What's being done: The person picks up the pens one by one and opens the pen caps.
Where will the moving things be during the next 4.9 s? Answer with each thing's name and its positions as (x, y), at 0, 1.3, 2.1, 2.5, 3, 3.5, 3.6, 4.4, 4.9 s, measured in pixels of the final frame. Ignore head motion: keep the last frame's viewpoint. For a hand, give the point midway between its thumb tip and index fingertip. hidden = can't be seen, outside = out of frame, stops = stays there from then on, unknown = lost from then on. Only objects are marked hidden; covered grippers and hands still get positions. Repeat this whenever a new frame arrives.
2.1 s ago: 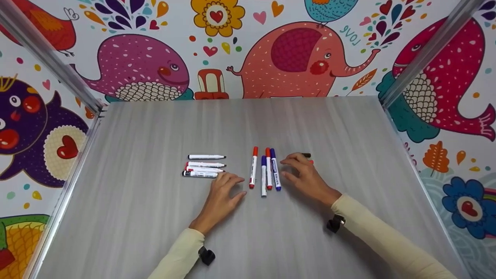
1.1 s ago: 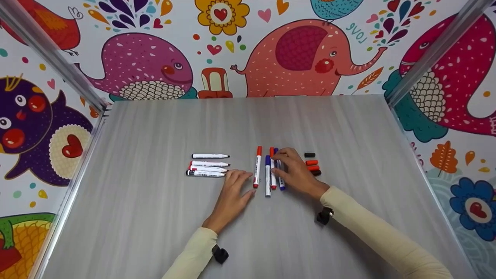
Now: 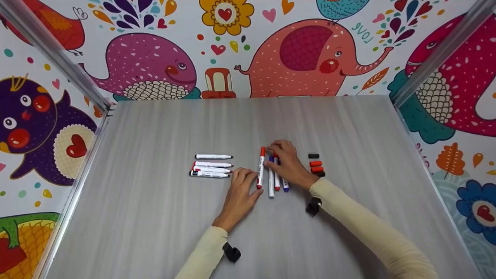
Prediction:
white marker with red end: (261, 171) (261, 177) (272, 191) (275, 197) (276, 200) (273, 197) (271, 197) (265, 194) (267, 192)
red marker cap: (263, 152) (264, 155) (274, 165) (277, 168) (279, 171) (280, 174) (281, 175) (284, 186) (284, 193)
left hand: (261, 186) (262, 191) (271, 203) (276, 208) (276, 208) (277, 206) (276, 206) (271, 202) (271, 198)
right hand: (265, 160) (262, 160) (271, 170) (274, 174) (276, 176) (276, 179) (276, 181) (278, 194) (275, 199)

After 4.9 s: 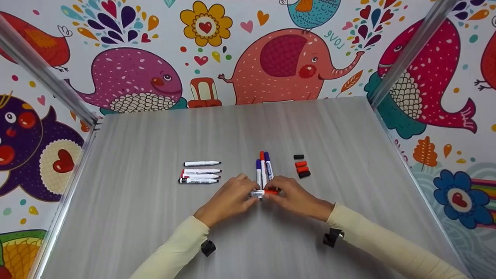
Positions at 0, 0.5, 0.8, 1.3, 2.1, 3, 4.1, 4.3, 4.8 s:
white marker with red end: (254, 194) (256, 195) (257, 195) (257, 194) (252, 196) (213, 185) (202, 192) stops
red marker cap: (271, 193) (272, 195) (271, 193) (269, 193) hidden (295, 174) (303, 179) stops
left hand: (259, 199) (263, 199) (263, 199) (262, 198) (250, 198) (217, 191) (209, 196) stops
right hand: (263, 199) (262, 202) (263, 201) (261, 200) (269, 197) (288, 179) (301, 185) stops

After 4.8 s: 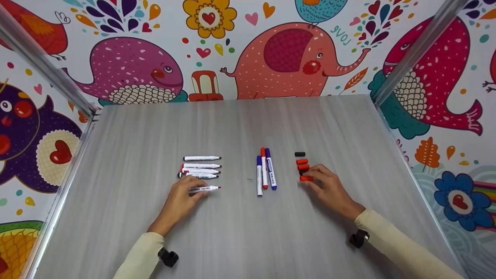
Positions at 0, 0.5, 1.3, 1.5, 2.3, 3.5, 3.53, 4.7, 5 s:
left hand: (206, 194) (206, 195) (203, 191) (203, 190) (201, 188) (221, 190) (222, 191) (248, 198) (253, 197)
right hand: (303, 184) (304, 186) (305, 185) (305, 184) (305, 183) (299, 177) (299, 177) (272, 175) (267, 173)

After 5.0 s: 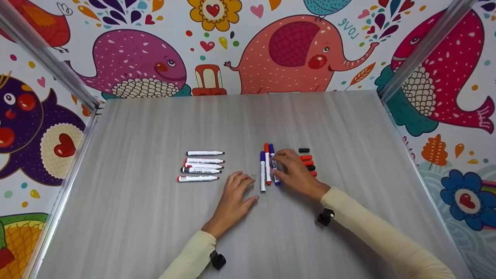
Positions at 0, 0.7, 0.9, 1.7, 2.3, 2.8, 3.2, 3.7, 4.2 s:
white marker with blue tip: (263, 176) (263, 176) (263, 176) (263, 176) (263, 176) (263, 180) (266, 186) (269, 192) (266, 193)
blue marker cap: (263, 156) (263, 156) (263, 156) (262, 156) (262, 156) (263, 158) (265, 161) (268, 166) (271, 171)
left hand: (256, 193) (263, 190) (264, 190) (264, 188) (264, 188) (263, 188) (265, 192) (270, 199) (270, 201)
right hand: (271, 169) (265, 162) (263, 161) (262, 161) (261, 162) (263, 161) (264, 164) (267, 169) (268, 174)

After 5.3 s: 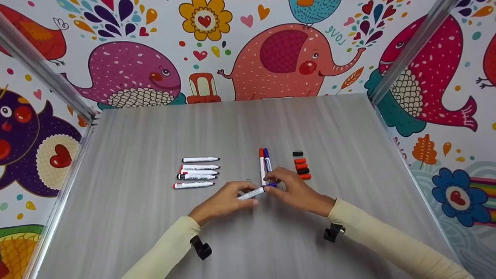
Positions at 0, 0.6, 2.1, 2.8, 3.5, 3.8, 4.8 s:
white marker with blue tip: (251, 194) (253, 192) (254, 189) (258, 190) (247, 189) (239, 189) (223, 193)
blue marker cap: (270, 186) (271, 188) (271, 187) (271, 188) (277, 178) (282, 177) (291, 180)
left hand: (259, 201) (262, 198) (260, 194) (263, 195) (254, 193) (249, 193) (229, 198)
right hand: (264, 190) (264, 193) (263, 195) (261, 196) (271, 186) (274, 184) (286, 186)

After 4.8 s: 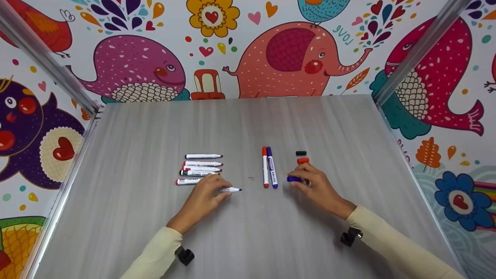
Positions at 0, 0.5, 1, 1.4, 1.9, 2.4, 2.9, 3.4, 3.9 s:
white marker with blue tip: (226, 190) (215, 193) (207, 192) (201, 192) (200, 190) (201, 189) (202, 186) (206, 185) (187, 186)
blue marker cap: (294, 179) (297, 185) (301, 187) (305, 184) (308, 183) (310, 182) (310, 181) (308, 180) hidden
left hand: (231, 195) (221, 198) (213, 197) (208, 195) (205, 194) (205, 193) (204, 190) (207, 188) (220, 189)
right hand: (289, 185) (294, 191) (297, 193) (301, 190) (305, 188) (306, 187) (307, 187) (306, 184) (300, 181)

